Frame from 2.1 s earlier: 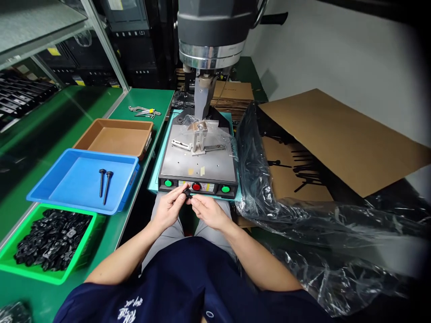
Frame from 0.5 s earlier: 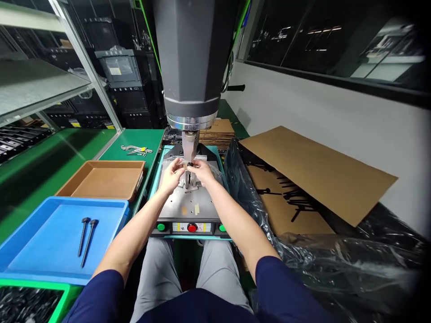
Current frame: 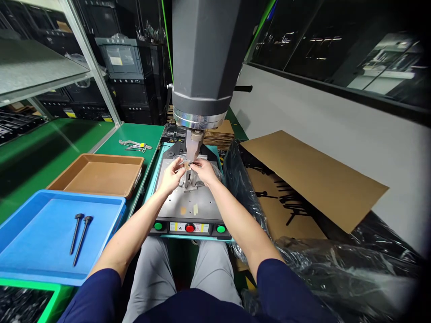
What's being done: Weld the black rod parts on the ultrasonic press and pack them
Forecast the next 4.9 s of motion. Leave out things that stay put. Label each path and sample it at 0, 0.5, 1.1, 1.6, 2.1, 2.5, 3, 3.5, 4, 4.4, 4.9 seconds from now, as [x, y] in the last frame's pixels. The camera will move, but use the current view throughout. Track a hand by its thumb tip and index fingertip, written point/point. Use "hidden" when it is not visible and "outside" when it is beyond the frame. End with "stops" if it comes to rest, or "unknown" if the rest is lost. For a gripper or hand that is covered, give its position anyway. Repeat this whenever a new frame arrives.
clear plastic film: [211, 172] [209, 171] [211, 176] [209, 176] [210, 176] [210, 176] [210, 176] [210, 176] [210, 174] [214, 167] [232, 165]
left hand: [186, 168]/[181, 157] [183, 181]/[180, 168] [187, 186]/[182, 173] [186, 185]/[177, 167] [157, 222]/[146, 210] [158, 223]/[149, 209] [174, 186]/[161, 170] [185, 173]/[178, 162] [183, 173]/[181, 165] [184, 175]/[183, 175] [194, 166]/[192, 166]
right hand: [189, 164]/[189, 162] [211, 166]/[208, 169] [218, 179]/[213, 181] [215, 175]/[209, 180] [223, 222]/[232, 209] [222, 226]/[228, 212] [209, 202]/[210, 198] [213, 167]/[206, 171] [213, 164]/[208, 166] [232, 163]/[226, 163] [261, 172]/[255, 168]

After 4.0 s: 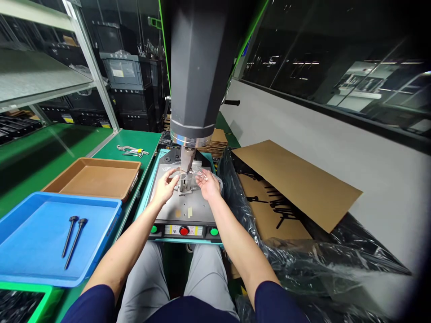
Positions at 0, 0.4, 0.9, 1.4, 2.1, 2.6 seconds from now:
black rod with round head: [185, 179] [185, 179] [187, 173] [187, 174] [135, 184] [107, 189]
clear plastic film: [204, 178] [208, 172] [225, 170] [217, 179] hidden hidden
left hand: [179, 175]/[177, 169] [180, 178]/[179, 178] [189, 169]/[188, 170] [190, 173]/[185, 169] [118, 169]/[120, 168] [166, 194]/[166, 185]
right hand: [207, 169]/[203, 170] [225, 168]/[219, 168] [250, 176]/[245, 173] [242, 179]/[236, 177] unknown

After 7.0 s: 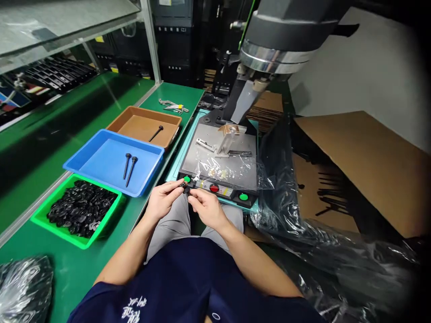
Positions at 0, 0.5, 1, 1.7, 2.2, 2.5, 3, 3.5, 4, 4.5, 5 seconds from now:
black rod with round head: [189, 192] [195, 192] [197, 190] [211, 177] [237, 132] [233, 130] stops
clear plastic film: [226, 170] [226, 170] [226, 170] [226, 170] [226, 170] [226, 170] [226, 170] [226, 170] [217, 170] [235, 148] [243, 132]
small black cap: [185, 186] [193, 188] [196, 187] [209, 173] [240, 127] [236, 125] [233, 127] [233, 127] [233, 127] [233, 127] hidden
left hand: [184, 189]/[185, 180] [190, 189]/[192, 183] [194, 186]/[195, 181] [210, 184]/[207, 168] [193, 175]/[188, 167] [195, 176]/[189, 168] [197, 178]/[188, 167] [199, 176]/[191, 166] [204, 157]/[194, 149] [207, 132]/[204, 126] [213, 116]/[211, 111]
right hand: [188, 197]/[186, 197] [197, 195]/[193, 194] [199, 194]/[196, 195] [213, 175]/[210, 170] [235, 127]/[239, 126] [233, 127]/[236, 124] [233, 126]/[232, 123] [240, 135]/[241, 131] [230, 164]/[228, 164] [246, 148]/[248, 142] [255, 125]/[257, 125]

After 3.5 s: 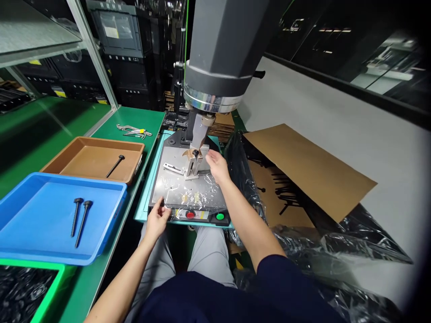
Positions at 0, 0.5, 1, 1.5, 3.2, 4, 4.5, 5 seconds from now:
clear plastic film: [189, 195] [187, 200] [195, 181] [200, 162] [186, 158] [194, 178] [195, 188] [192, 187]
left hand: [170, 208]/[162, 197] [173, 186]/[162, 177] [170, 163]/[167, 155] [175, 144]/[172, 139] [149, 136]/[146, 133] [192, 162]/[191, 152] [199, 168]/[199, 156] [200, 168]/[199, 163]
right hand: [204, 159]/[203, 154] [201, 187]/[199, 186] [211, 172]/[211, 166] [214, 149]/[216, 149] [202, 145]/[201, 148] [203, 159]/[204, 155] [211, 172]/[212, 172] [208, 178]/[209, 176]

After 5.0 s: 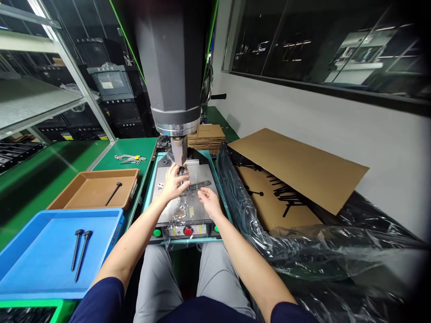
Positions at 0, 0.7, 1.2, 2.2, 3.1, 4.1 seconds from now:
clear plastic film: [185, 202] [187, 204] [182, 198] [182, 198] [177, 207] [162, 210]
left hand: [189, 183]/[188, 178] [180, 187]/[180, 184] [149, 234]/[138, 223] [149, 226]/[141, 217] [170, 234]/[164, 234] [153, 231]/[147, 227]
right hand: [198, 191]/[200, 190] [216, 206]/[217, 202] [222, 230]/[228, 217] [221, 231]/[226, 217] [189, 198]/[190, 190] [180, 170]/[180, 169]

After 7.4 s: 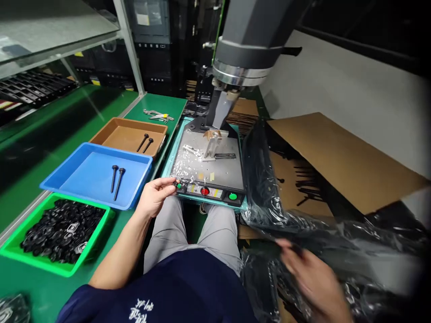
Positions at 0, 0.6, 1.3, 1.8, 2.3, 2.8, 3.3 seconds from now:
black rod with round head: [294, 249] [198, 202] [218, 201] [217, 140] [213, 138] stops
clear plastic film: [185, 168] [183, 172] [188, 147] [186, 155] [185, 157] [187, 159] [198, 177]
small black cap: [176, 182] [193, 197] [213, 183] [220, 133] [216, 133] stops
left hand: [175, 188]/[174, 180] [190, 200]/[191, 191] [201, 186]/[203, 172] [189, 178]/[190, 171] [186, 185]/[189, 177] [188, 180]/[188, 180] [204, 209]/[207, 210]
right hand: [262, 235]/[257, 236] [202, 207]/[198, 208] [216, 184]/[209, 178] [217, 135]/[220, 134] [214, 131]/[213, 130] [224, 135]/[221, 134] [201, 166]/[206, 163]

